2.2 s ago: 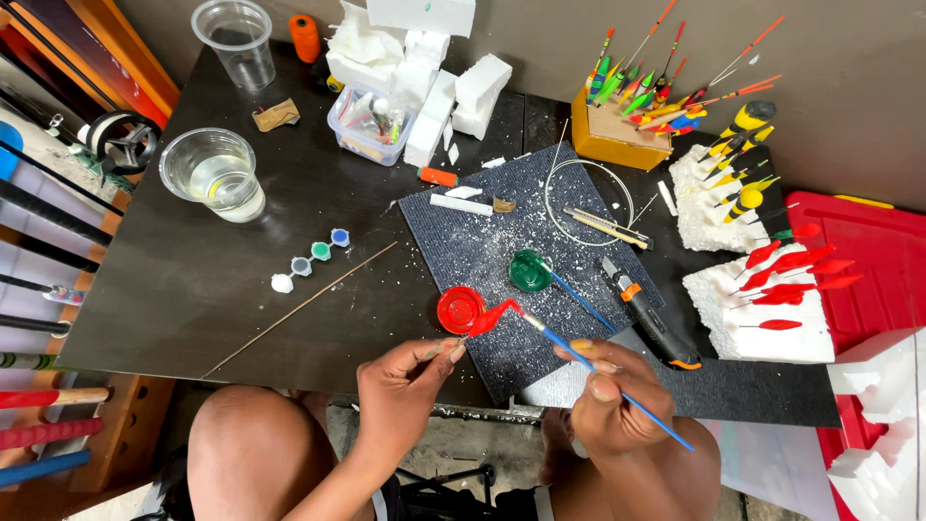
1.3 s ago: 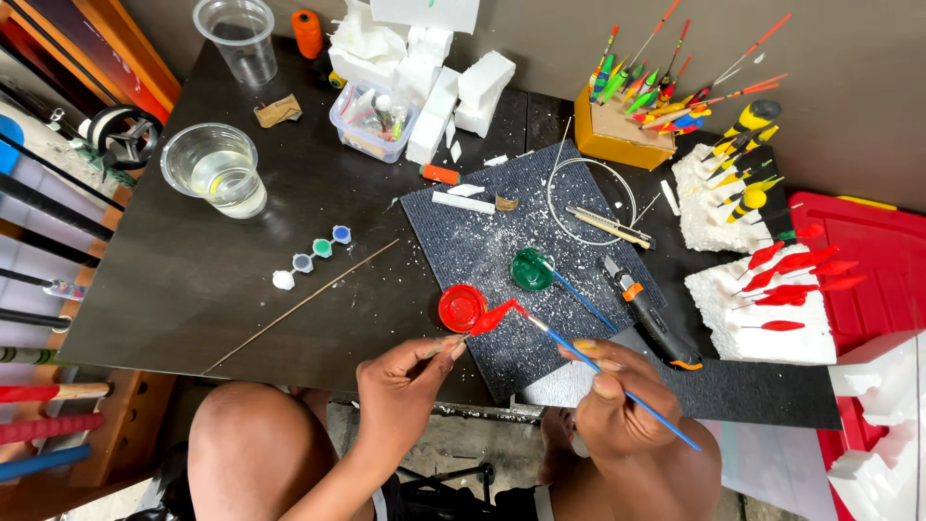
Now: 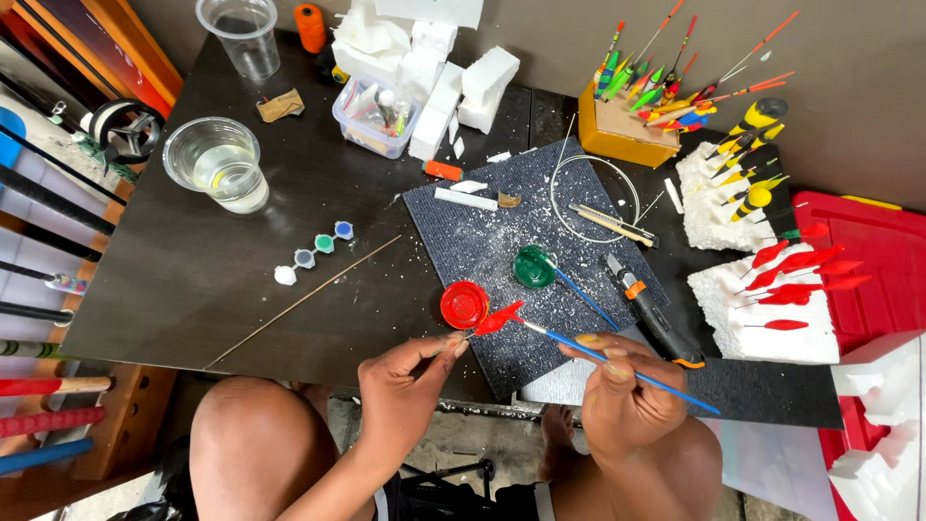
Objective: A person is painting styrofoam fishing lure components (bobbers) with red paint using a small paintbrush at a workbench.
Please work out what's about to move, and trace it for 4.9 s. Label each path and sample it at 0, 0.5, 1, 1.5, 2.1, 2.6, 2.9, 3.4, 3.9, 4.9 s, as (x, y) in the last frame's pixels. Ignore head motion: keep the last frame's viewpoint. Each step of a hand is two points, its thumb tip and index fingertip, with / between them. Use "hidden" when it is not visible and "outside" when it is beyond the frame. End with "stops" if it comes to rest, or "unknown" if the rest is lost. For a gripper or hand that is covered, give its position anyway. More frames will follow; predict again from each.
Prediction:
red foam fishing float: (498, 320) (497, 320) (493, 306) (494, 307) (493, 307) (491, 307) (491, 307) (491, 310) (485, 305) (493, 312)
blue paintbrush with red tip: (615, 365) (627, 350) (615, 348) (580, 343) (595, 352) (580, 366) (571, 379) (558, 384) (551, 394) (601, 374)
left hand: (458, 350)/(459, 341) (458, 351)/(458, 340) (458, 347)/(460, 336) (464, 352)/(471, 350) (462, 349)/(470, 346) (461, 349)/(469, 347) (460, 348)/(468, 348) (462, 348)/(469, 354) (460, 345)/(466, 347) (461, 352)/(472, 355)
right hand: (616, 364)/(619, 357) (636, 349)/(639, 348) (625, 346)/(627, 348) (588, 341)/(588, 340) (600, 348)/(606, 348) (574, 363)/(568, 366) (569, 373)/(568, 377) (546, 383)/(549, 386) (541, 390)/(553, 403) (601, 366)/(593, 382)

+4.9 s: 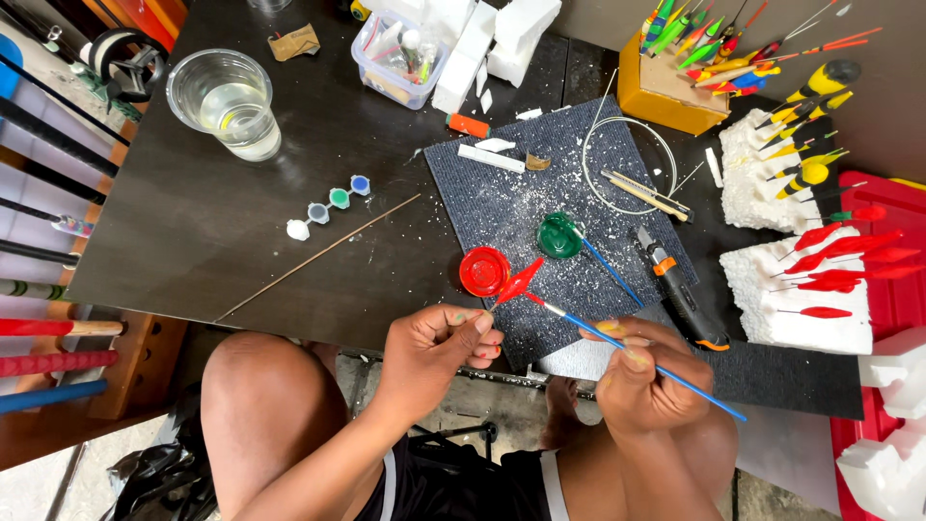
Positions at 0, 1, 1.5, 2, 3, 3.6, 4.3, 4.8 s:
blue paintbrush with red tip: (634, 356) (620, 354) (653, 340) (640, 332) (654, 353) (676, 344) (671, 342) (664, 330)
right hand: (637, 348)/(622, 362) (619, 353)/(616, 359) (660, 335)/(663, 336) (644, 321)/(648, 324) (655, 347)/(652, 343) (684, 336)/(689, 337) (683, 345)/(687, 336) (672, 328)/(675, 329)

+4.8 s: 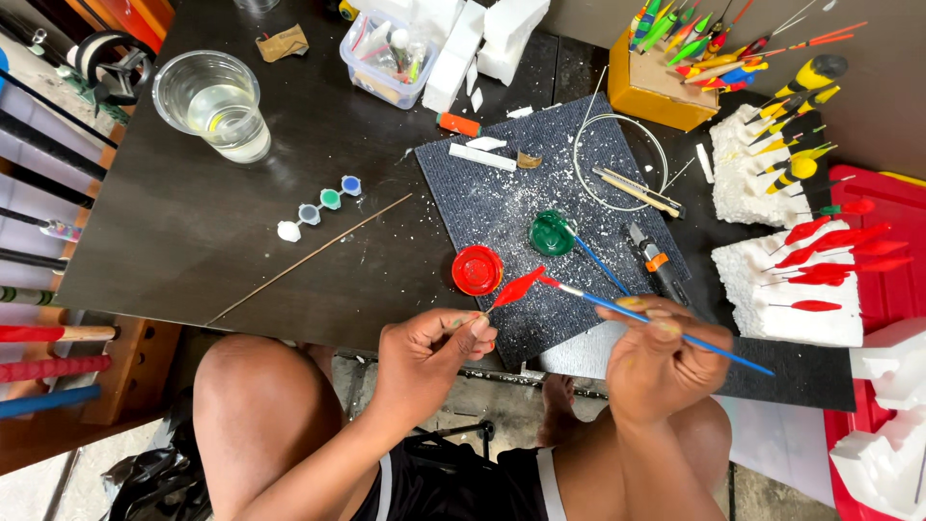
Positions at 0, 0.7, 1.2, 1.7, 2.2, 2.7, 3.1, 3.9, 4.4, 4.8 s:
blue paintbrush with red tip: (655, 326) (662, 303) (642, 298) (640, 328) (638, 340) (630, 351) (619, 342) (654, 324) stops
right hand: (663, 323)/(667, 324) (696, 297)/(689, 300) (669, 288)/(659, 294) (648, 327)/(651, 327) (644, 337)/(635, 334) (635, 351)/(642, 342) (617, 338)/(626, 333) (660, 316)/(669, 322) (678, 321)/(676, 324) (668, 319)/(672, 322)

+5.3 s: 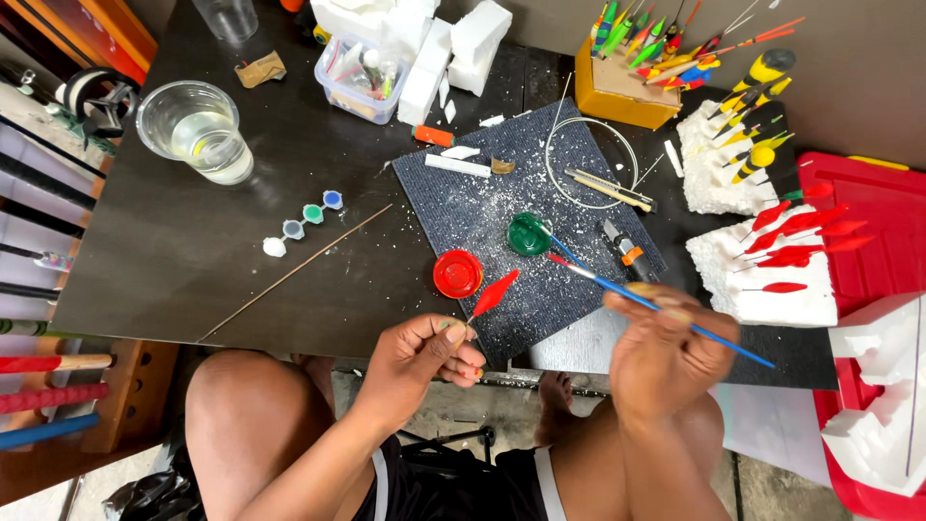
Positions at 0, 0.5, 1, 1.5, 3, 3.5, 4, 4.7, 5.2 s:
red foam fishing float: (493, 294) (480, 291) (669, 276) (859, 320) (821, 309) (810, 308) (797, 306) stops
blue paintbrush with red tip: (660, 310) (663, 307) (593, 405) (486, 349) (520, 384) (502, 380) (556, 386) (633, 342) (563, 279)
left hand: (457, 332)/(473, 339) (461, 331)/(477, 327) (685, 314)/(677, 300) (845, 331)/(830, 326) (794, 319)/(779, 328) (777, 315)/(754, 337) (818, 371)/(788, 375) (279, 365)/(319, 303) (332, 270)/(356, 221)
right hand: (671, 312)/(679, 310) (669, 312)/(660, 306) (578, 381)/(573, 370) (528, 410)/(530, 425) (558, 437)/(552, 443) (544, 439)/(542, 440) (573, 446)/(571, 408) (650, 412)/(633, 366) (566, 311)/(560, 292)

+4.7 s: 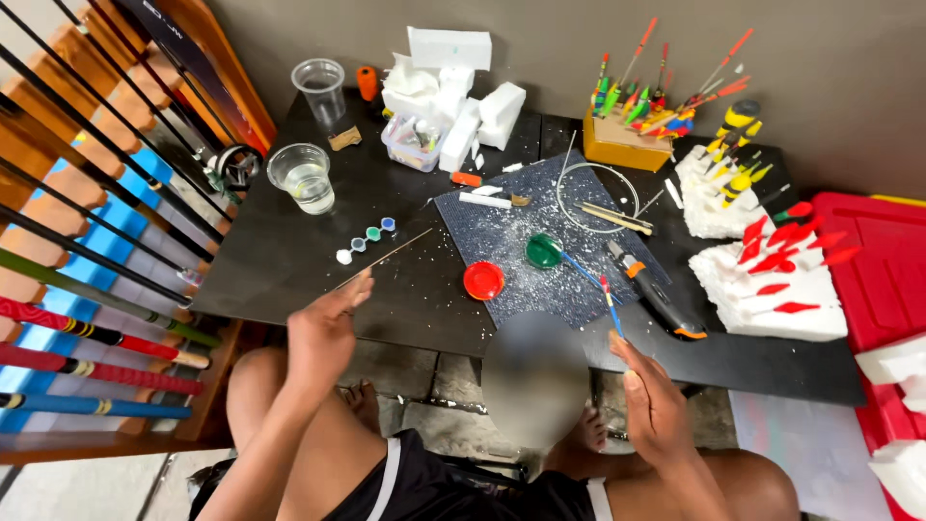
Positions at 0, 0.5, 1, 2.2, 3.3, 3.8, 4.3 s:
blue paintbrush with red tip: (615, 318) (553, 265) (527, 281) (513, 282) (525, 285) (515, 285) (477, 285)
round red paint dish: (483, 281) (483, 281) (479, 277) (424, 279) stops
clear plastic cup of water: (302, 178) (302, 178) (302, 178) (302, 178) (351, 257) (300, 204) (277, 194)
left hand: (336, 324)/(367, 276) (378, 256)/(396, 219) (483, 307)/(462, 230) (321, 207)/(241, 170) (370, 286)/(327, 225) (328, 228)/(268, 181) (297, 208)/(240, 178)
right hand: (632, 378)/(618, 341) (558, 295)/(553, 278) (555, 315)/(538, 299) (541, 317)/(530, 300) (537, 309)/(531, 297) (537, 314)/(524, 298) (510, 302)/(493, 289)

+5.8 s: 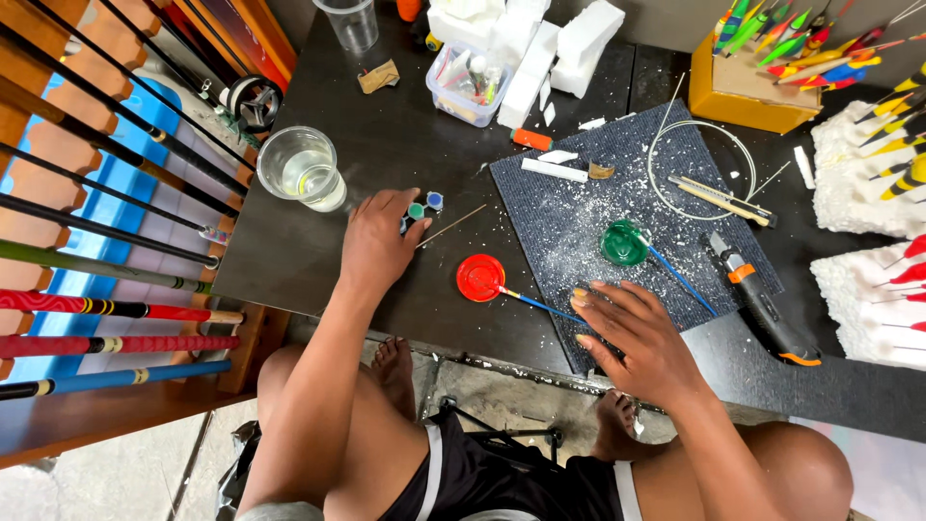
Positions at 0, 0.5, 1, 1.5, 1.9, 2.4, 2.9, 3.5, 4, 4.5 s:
blue paintbrush with red tip: (553, 311) (532, 309) stops
strip of four small paint pots: (412, 216) (417, 243) (511, 379) (533, 406) (538, 412) (507, 402) (523, 395) (516, 357) (513, 351) (512, 321)
left hand: (424, 223)/(415, 192) (441, 249)/(428, 222) (529, 405)/(533, 367) (532, 406)/(540, 393) (506, 373)/(553, 379) (526, 423)/(546, 392) (527, 401)/(542, 387) (499, 355)/(506, 340) (499, 349)/(497, 331) (501, 336)/(499, 319)
right hand: (578, 336)/(571, 307) (597, 346)/(587, 327) (559, 397)/(568, 353) (568, 402)/(571, 376) (586, 399)/(588, 374) (555, 413)/(561, 388) (546, 404)/(560, 390) (522, 366)/(534, 342) (520, 355)/(534, 335) (514, 336)/(525, 311)

